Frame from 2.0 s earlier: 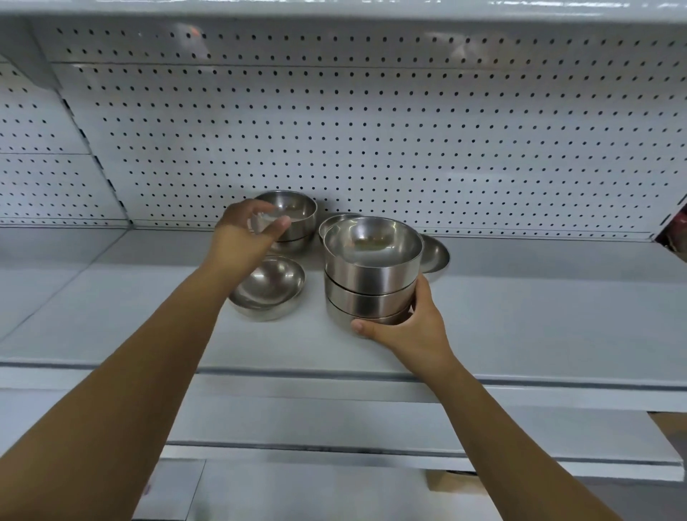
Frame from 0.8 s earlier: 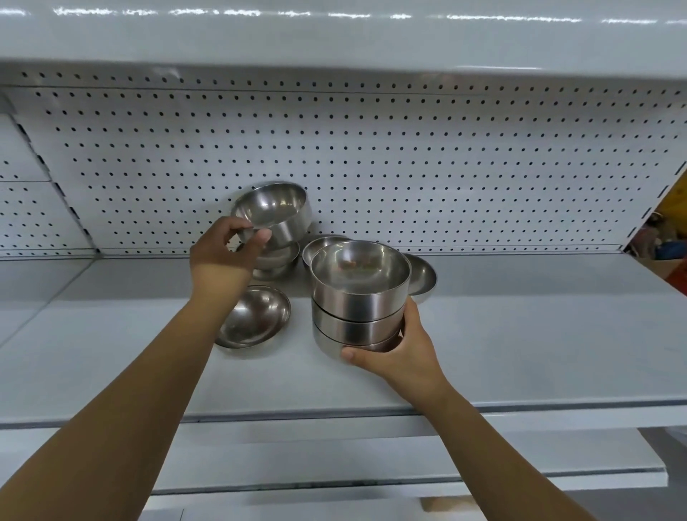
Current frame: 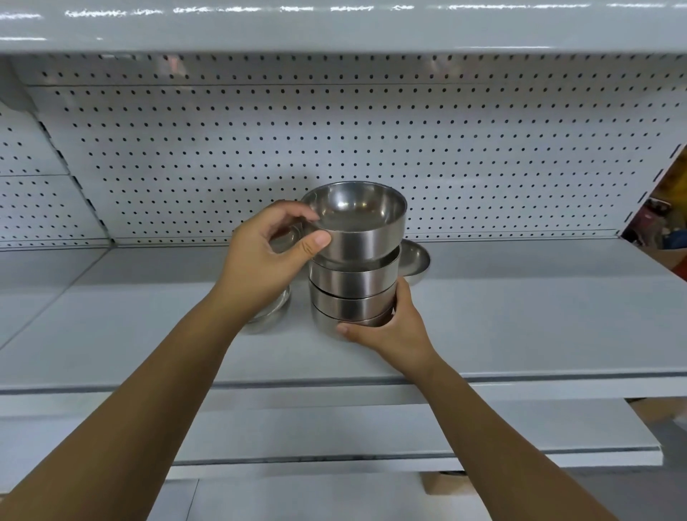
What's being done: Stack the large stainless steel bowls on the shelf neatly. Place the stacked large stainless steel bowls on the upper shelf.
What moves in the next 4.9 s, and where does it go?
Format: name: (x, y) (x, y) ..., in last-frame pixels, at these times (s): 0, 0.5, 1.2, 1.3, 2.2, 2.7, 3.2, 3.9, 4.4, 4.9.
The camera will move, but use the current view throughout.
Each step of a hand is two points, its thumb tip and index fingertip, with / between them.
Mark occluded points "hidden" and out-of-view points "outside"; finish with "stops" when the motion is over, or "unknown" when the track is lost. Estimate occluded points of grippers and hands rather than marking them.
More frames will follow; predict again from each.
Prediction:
stack of three large steel bowls: (353, 294) (354, 302) (354, 300) (354, 299) (474, 331) outside outside hidden hidden hidden
large steel bowl: (354, 219) (354, 235) (354, 234) (354, 235) (482, 250) outside outside hidden hidden hidden
left hand: (325, 236)/(318, 220) (327, 249)/(321, 232) (340, 260)/(312, 209) (340, 262)/(317, 212) (480, 297)/(450, 225) outside outside unknown
right hand: (338, 332)/(375, 271) (338, 332)/(376, 271) (338, 331)/(376, 272) (338, 332)/(376, 271) (460, 362)/(497, 290) outside outside unknown

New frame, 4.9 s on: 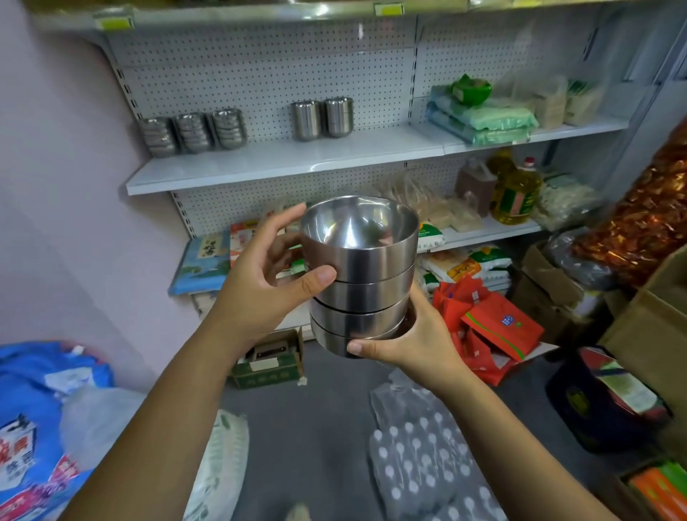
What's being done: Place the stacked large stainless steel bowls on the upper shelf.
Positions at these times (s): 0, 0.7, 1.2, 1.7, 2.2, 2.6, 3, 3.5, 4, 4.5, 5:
stack of three large steel bowls: (360, 317) (312, 168) (333, 133) (354, 109) (365, 106) (372, 108) (375, 106) (373, 109) (374, 111) (374, 107) hidden
large steel bowl: (360, 237) (321, 127) (342, 103) (360, 84) (370, 85) (375, 88) (375, 87) (372, 89) (372, 90) (372, 88) hidden
left hand: (328, 275)/(307, 207) (303, 139)/(299, 113) (327, 113)/(325, 94) (348, 92)/(348, 78) (360, 94)/(361, 90) (363, 94)/(367, 91) (360, 98)/(364, 89) (357, 100)/(361, 87) (362, 102)/(359, 88) (346, 133)/(334, 122) (302, 191)/(283, 185)
right hand: (354, 348)/(379, 274) (313, 195)/(339, 167) (331, 158)/(356, 137) (351, 132)/(370, 112) (361, 126)/(382, 109) (367, 125)/(386, 109) (367, 121)/(383, 107) (364, 123)/(379, 108) (367, 125)/(378, 118) (358, 133)/(361, 124) (307, 177)/(294, 167)

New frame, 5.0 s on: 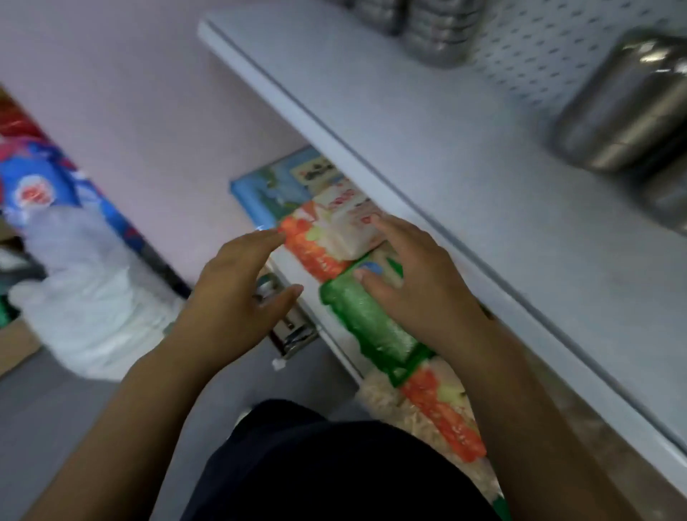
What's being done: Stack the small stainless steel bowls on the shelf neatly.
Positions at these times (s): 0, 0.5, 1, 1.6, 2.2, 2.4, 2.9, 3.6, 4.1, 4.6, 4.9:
left hand: (300, 291)/(284, 238) outside outside outside unknown
right hand: (358, 271)/(373, 216) (43, 317)/(45, 268) outside outside unknown

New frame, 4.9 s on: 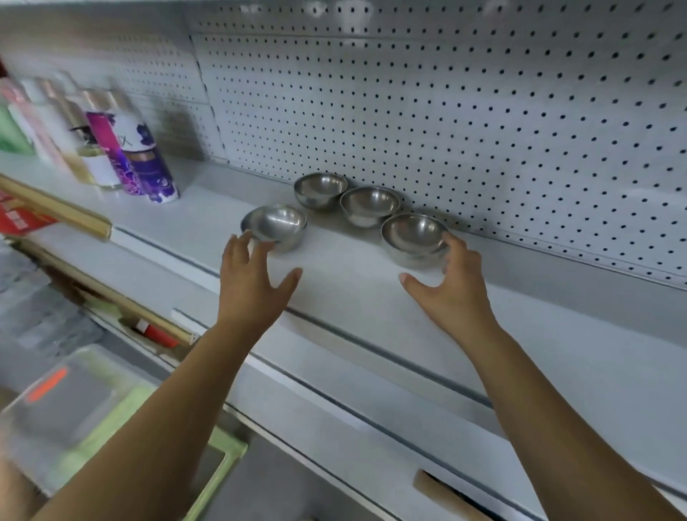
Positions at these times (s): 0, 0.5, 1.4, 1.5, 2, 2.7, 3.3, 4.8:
small steel bowl: (414, 238) (412, 238) (369, 212) (340, 204) (290, 214) (284, 218) (285, 219) (283, 230)
small steel bowl: (370, 206) (370, 206) (370, 206) (370, 206) (370, 206) (370, 206) (373, 206) (287, 209)
left hand: (296, 271)/(267, 245) (285, 246)/(257, 219) (264, 236)/(259, 225) (254, 232)/(257, 225) (237, 227)/(251, 218) (271, 232)/(255, 213) (276, 237)/(254, 213) (268, 232)/(253, 208)
right hand: (401, 276)/(442, 233) (373, 250)/(428, 228) (343, 230)/(383, 207) (319, 225)/(355, 200) (273, 226)/(296, 201) (332, 213)/(358, 206) (349, 218)/(390, 204) (279, 229)/(301, 188)

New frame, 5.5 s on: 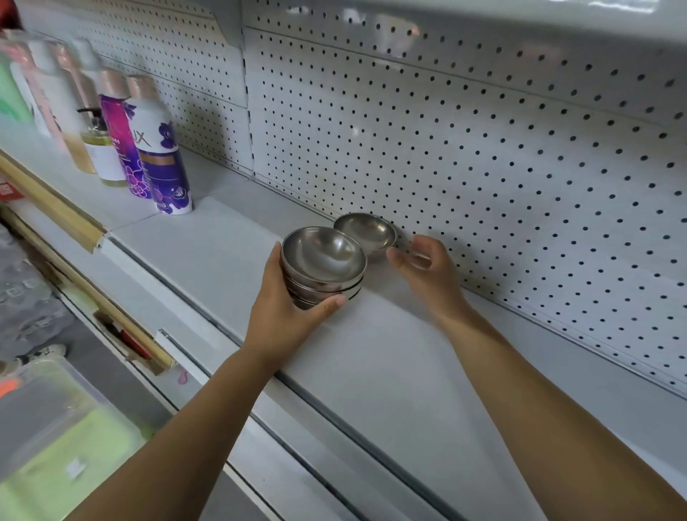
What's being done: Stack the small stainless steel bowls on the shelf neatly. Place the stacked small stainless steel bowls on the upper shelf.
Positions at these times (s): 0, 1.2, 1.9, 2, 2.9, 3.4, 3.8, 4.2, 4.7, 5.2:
small steel bowl: (322, 294) (297, 289) (298, 290) (297, 290) (292, 291) (287, 304) (365, 392) outside hidden hidden
small steel bowl: (323, 286) (297, 279) (298, 281) (297, 280) (294, 280) (291, 294) (373, 382) outside hidden hidden
small steel bowl: (323, 260) (296, 252) (298, 270) (297, 270) (294, 269) (292, 283) (379, 371) outside hidden hidden
small steel bowl: (365, 233) (374, 222) (302, 237) (302, 237) (301, 240) (316, 252) (423, 328) outside hidden hidden
left hand: (345, 300)/(287, 241) (318, 289)/(266, 242) (308, 279)/(263, 244) (308, 279)/(264, 245) (287, 256)/(275, 213) (286, 278)/(297, 233) (365, 367)/(404, 299) outside unknown
right hand: (386, 250)/(407, 241) (386, 231)/(391, 228) (316, 258)/(331, 220) (316, 260)/(330, 222) (294, 307)/(335, 253) (296, 319)/(335, 278) (375, 415)/(436, 375) outside unknown

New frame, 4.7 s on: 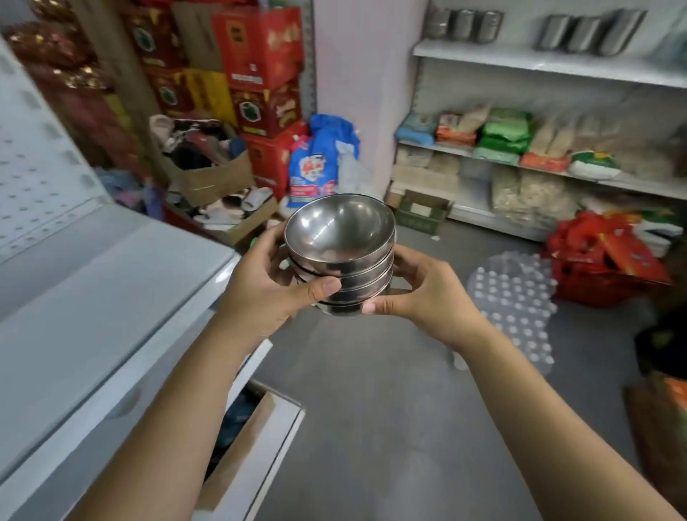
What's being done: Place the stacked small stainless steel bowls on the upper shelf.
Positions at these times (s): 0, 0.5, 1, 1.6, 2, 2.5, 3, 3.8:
small steel bowl: (342, 305) (432, 206) (462, 143) (513, 94) (504, 82) (505, 52) (514, 41) (513, 46)
small steel bowl: (342, 293) (433, 198) (465, 137) (515, 89) (505, 78) (508, 48) (516, 37) (514, 43)
small steel bowl: (341, 280) (438, 180) (471, 119) (521, 73) (510, 63) (511, 35) (520, 25) (518, 33)
small steel bowl: (340, 233) (446, 149) (482, 94) (528, 54) (516, 48) (519, 21) (524, 14) (520, 23)
left hand: (341, 285)/(319, 224) (438, 182)/(421, 152) (471, 115)/(469, 92) (521, 61)/(513, 52) (511, 52)/(504, 44) (508, 33)/(507, 24) (517, 24)/(514, 15) (515, 30)/(512, 25)
right hand: (368, 303)/(373, 246) (447, 206)/(456, 178) (473, 142)/(489, 122) (522, 94)/(532, 76) (512, 81)/(519, 69) (511, 50)/(521, 41) (521, 39)/(526, 32) (517, 46)/(521, 39)

